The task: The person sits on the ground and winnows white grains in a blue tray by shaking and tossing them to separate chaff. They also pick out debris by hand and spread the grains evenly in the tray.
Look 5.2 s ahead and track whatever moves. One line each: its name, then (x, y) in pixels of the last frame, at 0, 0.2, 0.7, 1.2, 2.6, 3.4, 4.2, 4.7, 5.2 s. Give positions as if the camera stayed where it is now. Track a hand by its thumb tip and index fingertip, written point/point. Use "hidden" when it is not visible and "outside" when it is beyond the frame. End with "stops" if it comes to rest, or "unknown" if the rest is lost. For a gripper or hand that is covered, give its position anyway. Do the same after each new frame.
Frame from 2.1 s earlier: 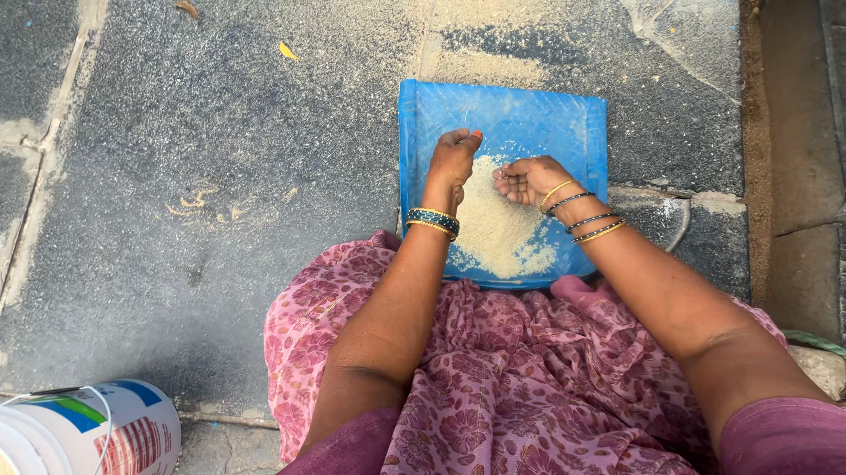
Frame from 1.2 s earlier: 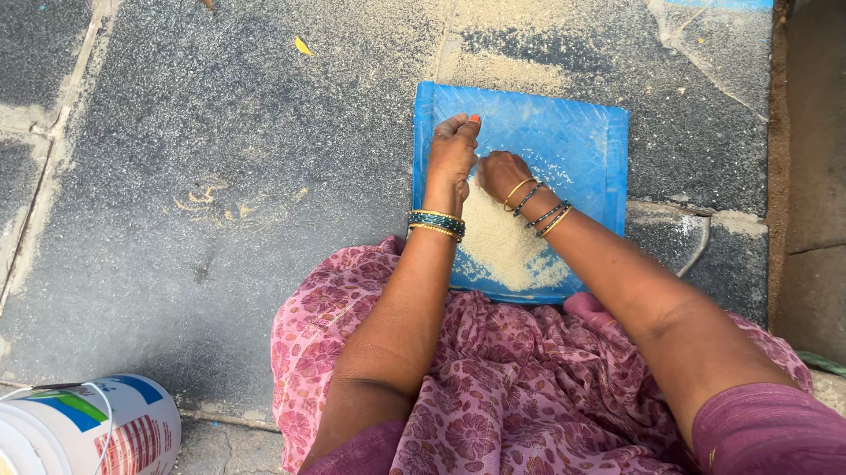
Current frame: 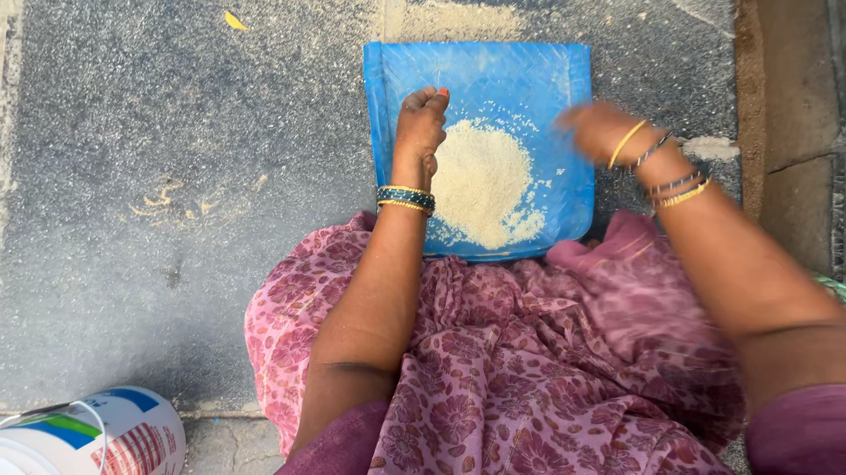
pile of white grains: (478, 182) (481, 184) (474, 177) (456, 167) (463, 188) (462, 179) (465, 193) (471, 174) (465, 169)
left hand: (445, 91)/(441, 91) (449, 93)/(448, 94) (440, 202)/(432, 192) (460, 233)/(453, 216) (459, 170)/(450, 148) (413, 146)/(420, 134) (420, 150)/(421, 149) (418, 148)/(416, 147) (442, 195)/(441, 192)
right hand: (572, 149)/(567, 141) (531, 246)/(513, 250) (536, 206)/(529, 188) (487, 229)/(486, 203) (467, 173)/(462, 149) (506, 134)/(495, 125) (468, 133)/(450, 138) (528, 147)/(511, 145) (517, 199)/(507, 188)

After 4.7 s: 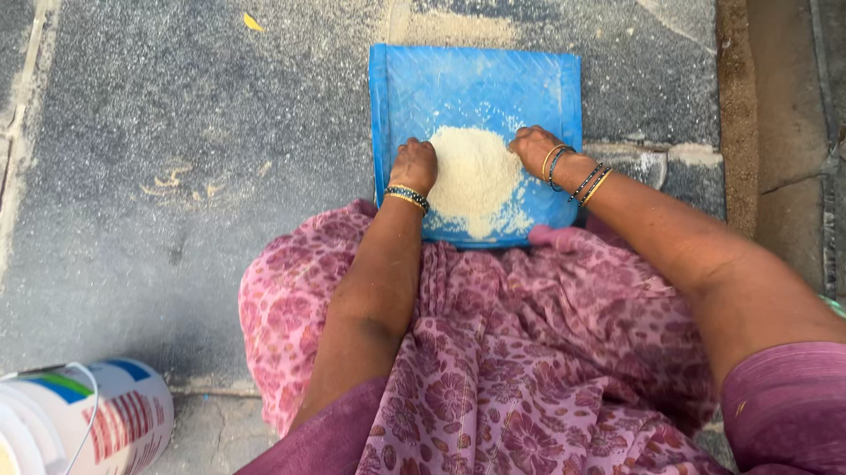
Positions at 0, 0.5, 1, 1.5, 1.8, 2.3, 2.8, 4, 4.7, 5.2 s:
pile of white grains: (473, 178) (468, 173) (469, 170) (474, 188) (477, 193) (478, 190) (471, 193) (460, 174) (460, 174) (471, 195)
left hand: (424, 151)/(422, 151) (445, 197)/(444, 195) (475, 214)/(467, 209) (477, 178)/(470, 169) (474, 164)/(465, 153) (475, 156)/(469, 148) (435, 141)/(443, 136) (454, 207)/(450, 205) (466, 209)/(454, 205) (458, 171)/(457, 160)
right hand: (529, 153)/(512, 151) (517, 204)/(508, 193) (484, 224)/(496, 214) (481, 189)/(486, 171) (479, 174)/(483, 150) (483, 168)/(478, 147) (509, 140)/(485, 134) (493, 221)/(493, 206) (473, 214)/(485, 205) (471, 179)/(475, 160)

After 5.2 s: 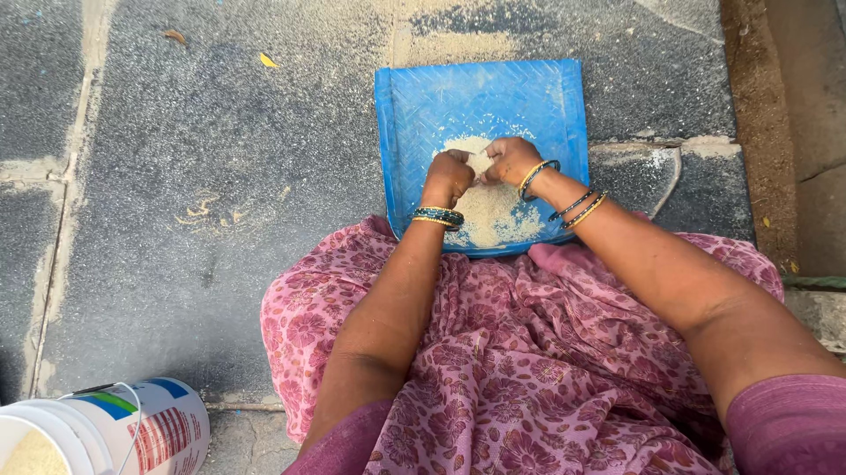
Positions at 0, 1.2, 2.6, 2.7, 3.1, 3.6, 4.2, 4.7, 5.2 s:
pile of white grains: (485, 195) (479, 173) (482, 188) (481, 187) (471, 190) (482, 193) (480, 189) (490, 182) (486, 189)
left hand: (469, 172)/(468, 160) (453, 213)/(447, 202) (477, 161)/(469, 150) (476, 155)/(471, 146) (447, 148)/(445, 145) (406, 136)/(437, 153) (399, 132)/(414, 146) (393, 120)/(411, 131) (400, 136)/(425, 150)
right hand: (483, 180)/(486, 159) (529, 189)/(527, 180) (485, 170)/(482, 143) (485, 170)/(482, 142) (459, 124)/(476, 114) (441, 172)/(458, 130) (451, 161)/(471, 127) (453, 201)/(452, 154) (444, 192)/(436, 160)

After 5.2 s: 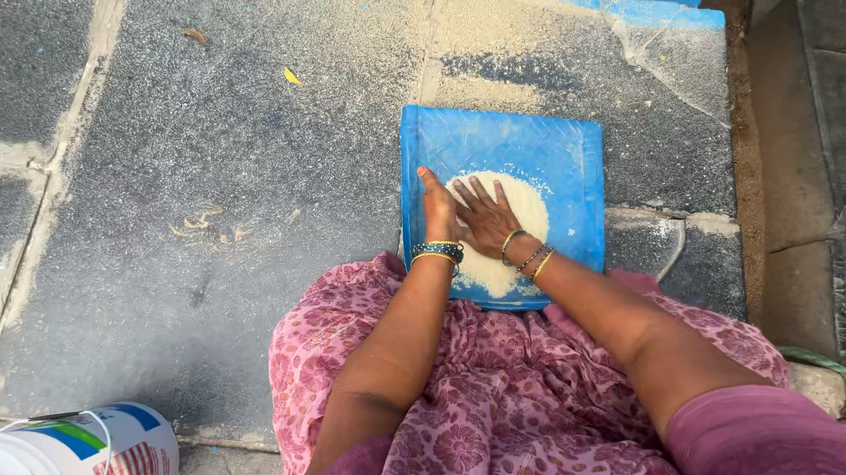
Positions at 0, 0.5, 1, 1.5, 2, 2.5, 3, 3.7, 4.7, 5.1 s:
pile of white grains: (498, 231) (503, 224) (515, 223) (509, 226) (500, 229) (505, 227) (509, 221) (501, 219) (509, 216) (499, 213)
left hand: (421, 169)/(439, 184) (424, 165)/(437, 177) (417, 155)/(430, 162) (413, 162)/(429, 173) (412, 165)/(427, 177) (415, 162)/(425, 174) (410, 156)/(428, 175) (408, 151)/(423, 160) (414, 152)/(434, 165) (412, 152)/(428, 159)
right hand: (457, 229)/(451, 196) (472, 222)/(476, 186) (481, 276)/(464, 242) (460, 242)/(453, 201) (468, 222)/(477, 182) (489, 243)/(493, 200) (456, 265)/(448, 224) (461, 217)/(468, 176) (451, 266)/(447, 229) (447, 224)/(447, 183)

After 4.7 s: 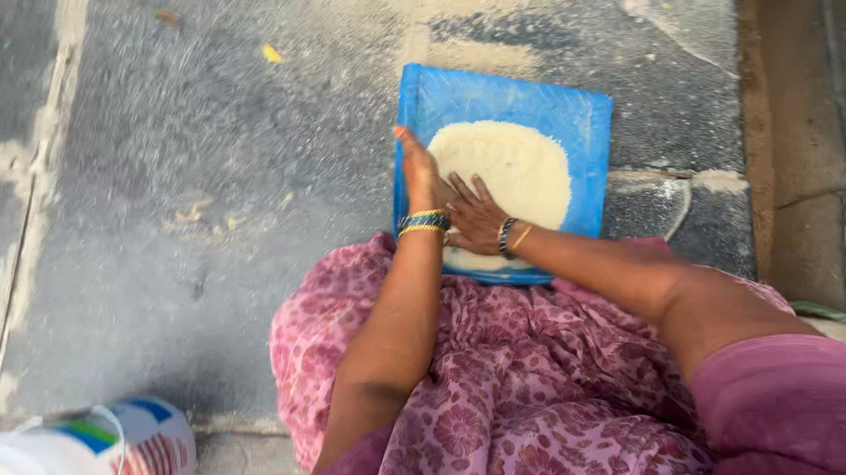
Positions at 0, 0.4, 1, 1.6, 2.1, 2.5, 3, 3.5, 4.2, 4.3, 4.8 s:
pile of white grains: (498, 191) (488, 189) (491, 192) (498, 193) (496, 206) (492, 214) (494, 198) (487, 188) (487, 188) (487, 188) (494, 192)
left hand: (397, 130)/(419, 143) (395, 129)/(413, 137) (395, 131)/(413, 141) (395, 133)/(417, 141) (392, 144)/(413, 156) (391, 153)/(409, 157) (408, 137)/(421, 156) (421, 142)/(430, 160) (417, 140)/(427, 156) (417, 139)/(432, 153) (354, 119)/(394, 117)
right hand: (442, 246)/(437, 208) (436, 203)/(434, 161) (461, 181)/(476, 142) (468, 244)/(461, 202) (429, 208)/(427, 162) (431, 191)/(446, 145) (445, 200)/(452, 160) (444, 201)/(450, 158) (437, 201)/(446, 155) (436, 201)/(445, 156) (428, 213)/(441, 168)

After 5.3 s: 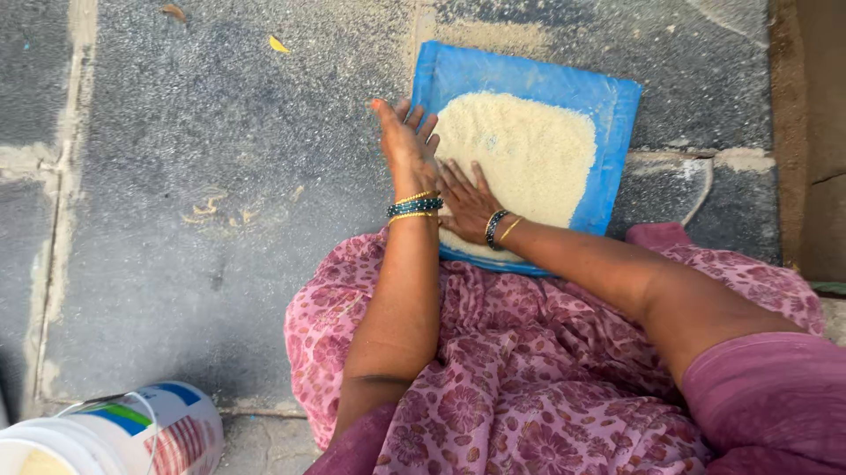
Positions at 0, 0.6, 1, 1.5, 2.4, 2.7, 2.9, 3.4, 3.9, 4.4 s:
blue winnowing tray: (518, 160) (518, 160) (518, 160) (518, 160) (479, 110) (518, 107) (586, 117) (637, 75) (576, 114) (568, 179)
pile of white grains: (512, 174) (504, 177) (501, 180) (486, 168) (466, 119) (505, 108) (551, 141) (593, 87) (550, 138) (550, 224)
left hand: (377, 107)/(410, 106) (468, 161)/(445, 139) (472, 165)/(463, 141) (467, 139)/(488, 156) (366, 151)/(360, 145) (363, 151)/(360, 145) (378, 166)/(386, 163) (401, 205)/(386, 169) (397, 193)/(393, 191) (407, 217)/(416, 213)
right hand: (431, 217)/(437, 169) (480, 219)/(477, 172) (494, 184)/(510, 140) (479, 156)/(505, 126) (557, 133)/(560, 138) (627, 102)/(624, 97) (709, 132)/(681, 120) (762, 102)/(736, 111) (720, 143)/(682, 153) (689, 185)/(664, 213)

